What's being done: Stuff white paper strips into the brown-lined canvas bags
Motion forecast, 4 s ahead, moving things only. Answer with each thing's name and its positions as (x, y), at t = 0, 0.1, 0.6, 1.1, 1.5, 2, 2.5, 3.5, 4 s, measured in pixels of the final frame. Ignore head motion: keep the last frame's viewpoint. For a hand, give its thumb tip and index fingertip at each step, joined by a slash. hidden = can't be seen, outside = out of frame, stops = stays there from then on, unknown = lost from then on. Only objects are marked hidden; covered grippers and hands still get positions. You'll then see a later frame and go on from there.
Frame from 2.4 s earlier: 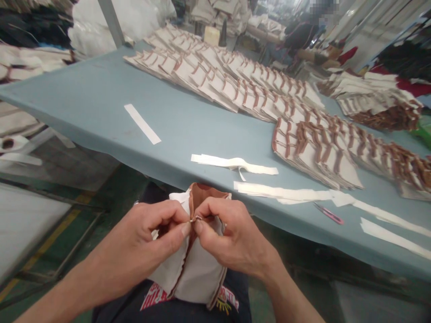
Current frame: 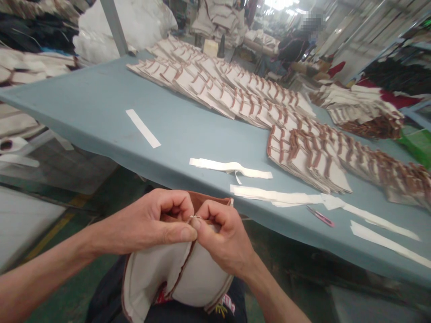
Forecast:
brown-lined canvas bag: (183, 258) (183, 259) (178, 260) (180, 258) (181, 261) (182, 257) (178, 257) (176, 244) (184, 244)
left hand: (198, 230)/(177, 228) (197, 233)/(177, 229) (182, 227)/(169, 235) (168, 222)/(168, 233) (172, 224)/(168, 235) (176, 220)/(169, 232) (173, 226)/(164, 233) (176, 210)/(168, 222) (186, 210)/(172, 220)
right hand: (188, 222)/(205, 234) (189, 222)/(202, 234) (195, 226)/(196, 240) (191, 228)/(193, 237) (196, 227)/(193, 236) (198, 210)/(193, 225) (197, 210)/(194, 231) (187, 218)/(193, 222) (181, 222)/(199, 225)

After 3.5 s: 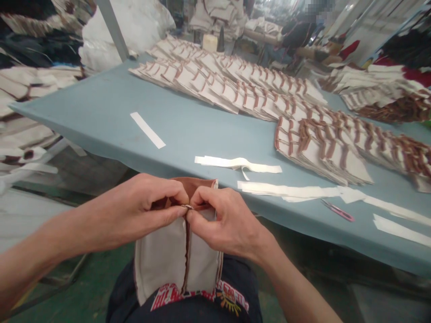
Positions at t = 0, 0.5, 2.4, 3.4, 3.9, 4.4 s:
brown-lined canvas bag: (183, 242) (191, 242) (191, 249) (188, 253) (186, 251) (184, 254)
left hand: (181, 208)/(175, 220) (192, 208)/(178, 218) unknown
right hand: (193, 216)/(200, 219) (187, 220)/(205, 223) (190, 220)/(202, 227) (193, 215)/(196, 224) (188, 219)/(192, 226) (189, 234)/(195, 237)

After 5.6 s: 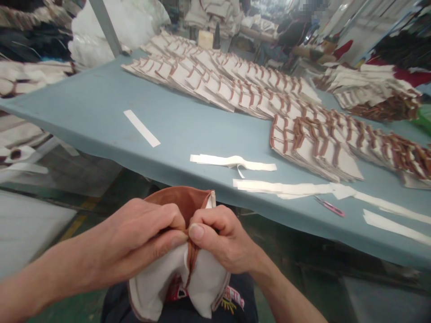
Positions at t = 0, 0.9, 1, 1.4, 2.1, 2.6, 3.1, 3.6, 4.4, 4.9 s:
brown-lined canvas bag: (185, 257) (178, 262) (180, 261) (197, 255) (187, 228) (190, 237) (183, 225) (200, 231) (204, 240) (202, 239)
left hand: (180, 230)/(165, 251) (175, 229)/(151, 244) (180, 213)/(156, 239) (201, 232)/(176, 252) (195, 261)/(179, 281) (167, 222)/(149, 244) (143, 197)/(143, 210) (187, 202)/(193, 214) (194, 210)/(186, 223) (189, 204)/(183, 226)
right hand: (175, 237)/(203, 251) (190, 240)/(194, 250) (197, 239)/(198, 251) (200, 237)/(206, 248) (199, 237)/(203, 244) (231, 201)/(219, 209) (209, 216)/(209, 224) (216, 214)/(225, 216) (194, 226)/(219, 219) (206, 211)/(200, 209)

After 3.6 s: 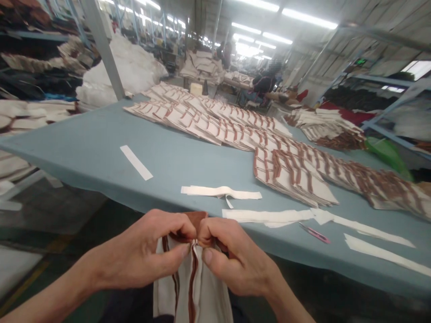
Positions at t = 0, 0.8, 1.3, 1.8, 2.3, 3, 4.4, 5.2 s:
brown-lined canvas bag: (190, 274) (193, 283) (192, 282) (194, 283) (199, 286) (198, 285) (194, 285) (180, 280)
left hand: (179, 242)/(184, 255) (185, 250)/(177, 266) (181, 245)/(175, 269) (186, 236)/(184, 249) (190, 237)/(184, 252) (197, 250)/(185, 264) (199, 239)/(172, 259) (184, 245)/(179, 278)
right hand: (205, 254)/(213, 255) (184, 269)/(208, 259) (196, 251)/(191, 249) (196, 246)/(202, 253) (203, 242)/(208, 254) (201, 248)/(201, 264) (200, 241)/(204, 236) (182, 271)/(187, 246)

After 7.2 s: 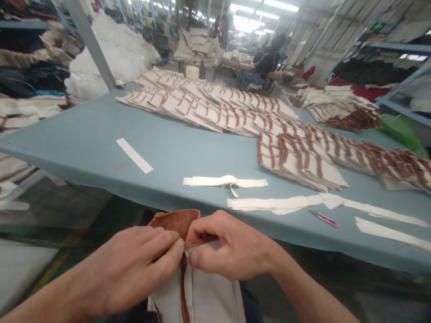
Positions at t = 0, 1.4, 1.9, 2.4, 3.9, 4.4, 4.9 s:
brown-lined canvas bag: (189, 274) (194, 269) (183, 260) (167, 295) hidden hidden (145, 226)
white paper strip: (135, 155) (135, 155) (135, 155) (135, 155) (135, 155) (126, 155) (136, 168)
left hand: (161, 246)/(173, 262) (192, 274)/(168, 285) (181, 290)/(166, 320) (180, 263)/(152, 289) unknown
right hand: (190, 259)/(199, 260) (202, 268)/(209, 293) (188, 279)/(206, 291) (176, 237)/(192, 256) (146, 199)/(151, 211) (140, 166)/(141, 167) (142, 168)/(157, 177)

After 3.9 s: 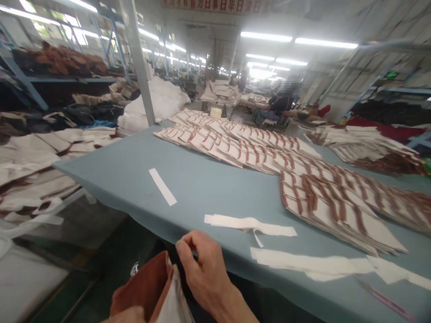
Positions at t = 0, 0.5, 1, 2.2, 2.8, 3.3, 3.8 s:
brown-lined canvas bag: hidden hidden (170, 270) outside outside outside outside
white paper strip: (162, 187) (158, 185) (168, 203) (201, 311) outside outside (202, 311)
right hand: (178, 242)/(180, 256) (168, 197)/(169, 197) (175, 203)/(185, 213) (229, 292)/(226, 296) outside/(193, 321) outside (211, 319)/outside

